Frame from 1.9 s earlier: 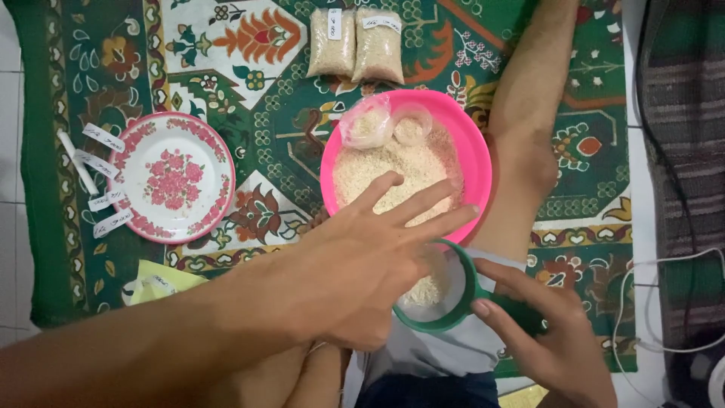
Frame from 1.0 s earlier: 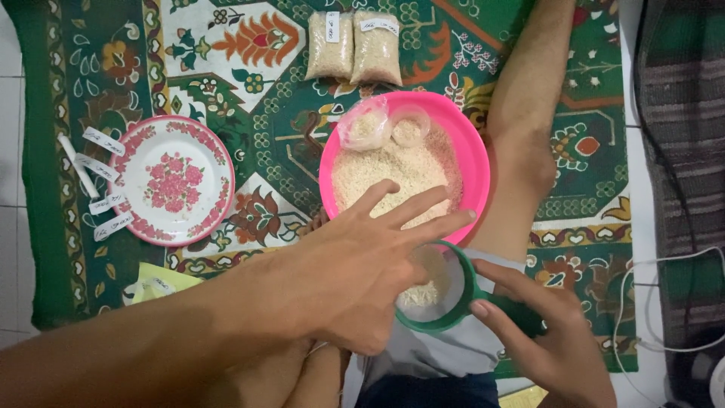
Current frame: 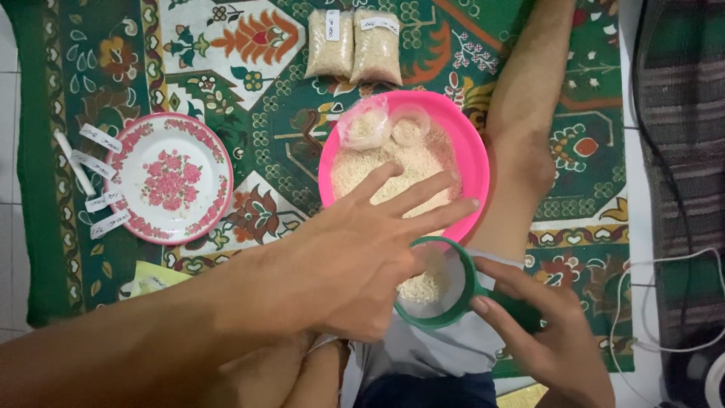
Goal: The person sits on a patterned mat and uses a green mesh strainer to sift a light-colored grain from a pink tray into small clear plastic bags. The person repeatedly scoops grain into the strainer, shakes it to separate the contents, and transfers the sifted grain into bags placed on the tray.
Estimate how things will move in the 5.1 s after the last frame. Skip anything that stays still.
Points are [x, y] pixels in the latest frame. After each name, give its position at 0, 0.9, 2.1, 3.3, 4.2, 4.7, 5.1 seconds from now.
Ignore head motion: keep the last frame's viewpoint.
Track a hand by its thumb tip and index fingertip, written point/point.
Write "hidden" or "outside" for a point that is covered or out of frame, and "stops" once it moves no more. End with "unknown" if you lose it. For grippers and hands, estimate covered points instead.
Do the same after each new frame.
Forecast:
green mesh strainer: [438, 286] [444, 280] [444, 280] [457, 164] [414, 111] [407, 134] [401, 153]
left hand: [386, 289]/[410, 269] [373, 310]/[428, 291] [374, 307]/[431, 283] [377, 219]/[398, 188] [352, 240]/[365, 240] [371, 185]/[384, 188] [373, 189]/[382, 190]
right hand: [476, 301]/[470, 262] [480, 297]/[477, 261] [483, 299]/[477, 261] [480, 190]/[476, 177] [441, 145]/[432, 111] [420, 196]/[413, 200] [404, 219]/[407, 211]

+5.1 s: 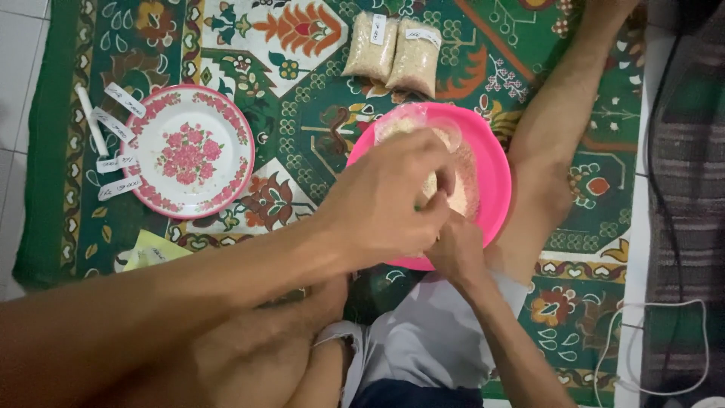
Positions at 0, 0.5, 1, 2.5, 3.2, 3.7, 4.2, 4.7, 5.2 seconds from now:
green mesh strainer: [445, 164] [435, 186] [476, 200] [443, 225] [423, 199] [407, 173] [427, 223] [440, 236] [429, 236]
left hand: [434, 194]/[442, 197] [443, 178]/[446, 179] [417, 221]/[412, 220] [430, 220]/[430, 166] [441, 99]/[435, 183] [412, 74]/[422, 159] [461, 151]/[449, 211] [474, 176]/[467, 218] [462, 157]/[468, 207]
right hand: [426, 229]/[428, 222] [458, 227]/[461, 201] [489, 232]/[510, 202] [466, 255]/[471, 224] outside outside [528, 51]/[521, 18] [438, 275]/[432, 234] [401, 288]/[410, 222]

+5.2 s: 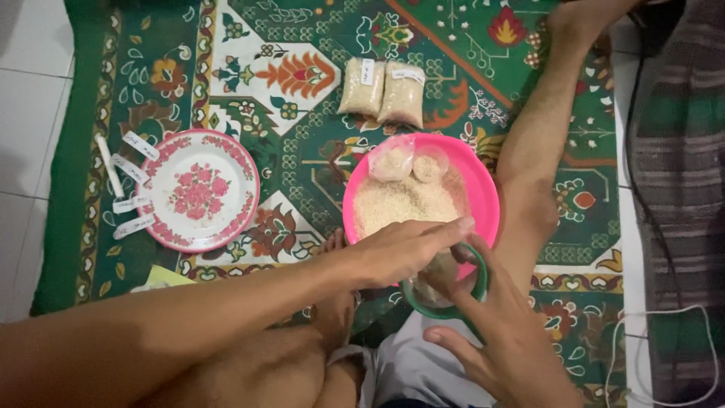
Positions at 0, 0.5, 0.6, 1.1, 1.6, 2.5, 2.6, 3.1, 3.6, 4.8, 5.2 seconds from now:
green mesh strainer: [446, 283] [446, 288] [444, 288] [447, 289] [447, 291] [445, 293] [443, 291] [441, 292] [440, 297] [437, 304] [442, 318]
left hand: [471, 218]/[477, 252] [475, 224]/[472, 264] [474, 223]/[476, 270] [477, 226]/[482, 264] [475, 227]/[469, 274] [472, 228]/[463, 268] [468, 226]/[470, 269] [468, 227]/[459, 272] [467, 227]/[453, 284] [466, 234]/[453, 292] [475, 294]/[454, 320]
right hand: [424, 330]/[426, 267] [436, 344]/[440, 299] [430, 339]/[431, 273] [436, 339]/[436, 279] [439, 336]/[452, 267] [432, 326]/[437, 270] [437, 315]/[451, 259] [427, 324]/[430, 269] [419, 349]/[425, 291] [441, 371]/[451, 301] [462, 392]/[473, 334]

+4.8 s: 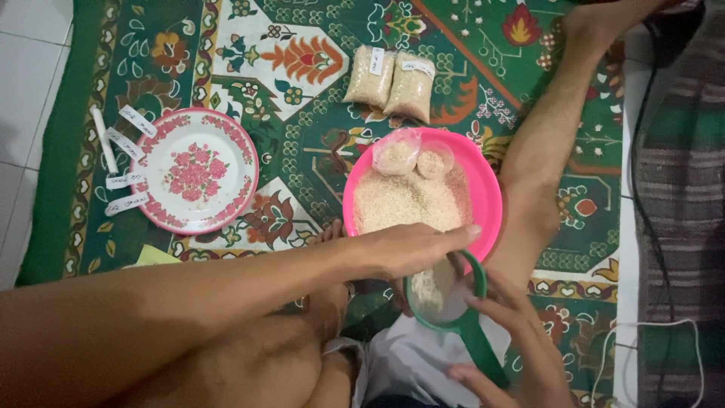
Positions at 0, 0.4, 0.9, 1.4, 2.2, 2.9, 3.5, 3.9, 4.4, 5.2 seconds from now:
green mesh strainer: [447, 297] [450, 312] [451, 308] [453, 297] [462, 159] [443, 198] [413, 218] [422, 203] [432, 208] [452, 253]
left hand: [483, 228]/[463, 286] [489, 288]/[462, 313] [430, 296]/[442, 284] [427, 290]/[442, 279] [421, 217]/[416, 214] [413, 196]/[402, 185] [420, 197]/[417, 190] [419, 192]/[412, 187] [412, 197]/[406, 190] [454, 199]/[459, 216]
right hand: [447, 364]/[461, 295] [464, 386]/[478, 329] [472, 375]/[486, 331] [474, 359]/[484, 308] [467, 201]/[471, 188] [454, 235]/[467, 209] [418, 233]/[412, 213] [436, 241]/[441, 215] [447, 244]/[454, 219] [463, 303]/[475, 260]

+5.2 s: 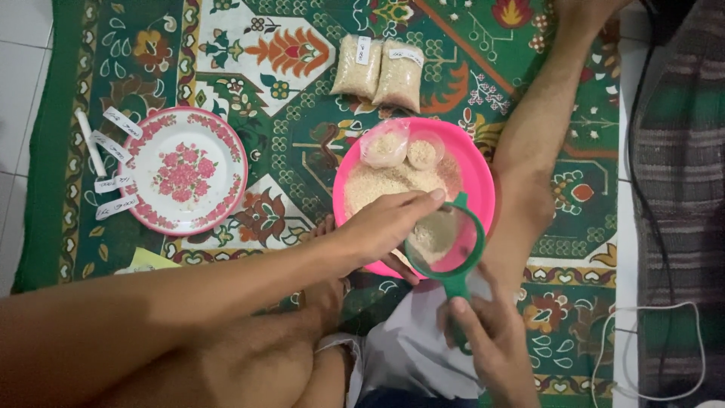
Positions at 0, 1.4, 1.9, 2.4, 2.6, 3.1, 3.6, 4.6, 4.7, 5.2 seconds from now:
green mesh strainer: [445, 247] [441, 283] [443, 284] [453, 251] [465, 249] [458, 271] [449, 272] [446, 272] [444, 270] [437, 280]
left hand: [443, 192]/[452, 209] [458, 223]/[457, 240] [464, 227]/[463, 252] [452, 193]/[441, 234] [460, 189]/[462, 220] [425, 248]/[457, 215] [434, 238]/[434, 242] [435, 236]/[454, 214] [440, 236]/[462, 221] [428, 238]/[476, 191]
right hand: [457, 298]/[469, 252] [427, 323]/[439, 292] [430, 309]/[430, 264] [452, 320]/[501, 256] [479, 320]/[488, 270] [484, 330]/[482, 283] [474, 335]/[470, 289] [480, 331]/[462, 287] [477, 333]/[464, 287] [476, 343]/[461, 294]

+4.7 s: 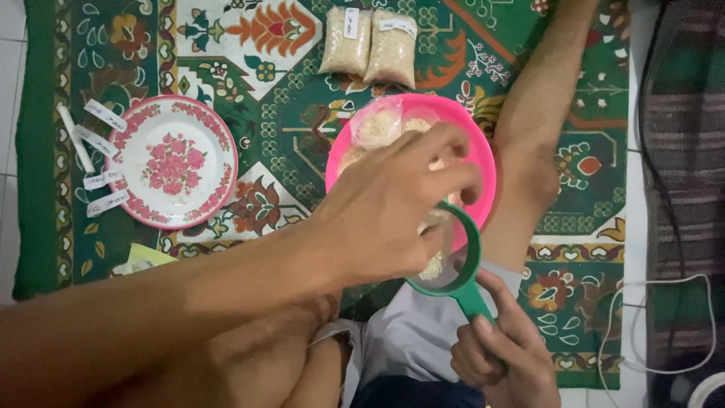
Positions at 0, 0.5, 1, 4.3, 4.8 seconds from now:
green mesh strainer: [444, 254] [439, 264] [434, 270] [507, 322] [507, 322]
round pink tray of grain: [411, 177] [411, 177] [411, 177] [489, 249] [469, 298]
left hand: [436, 221]/[459, 203] [425, 223]/[474, 170] [429, 229]/[474, 160] [378, 215]/[365, 246] [363, 207]/[341, 243]
right hand: [479, 319]/[465, 272] [478, 329]/[462, 279] [474, 332]/[464, 279] [597, 271]/[578, 259] [570, 275]/[559, 256]

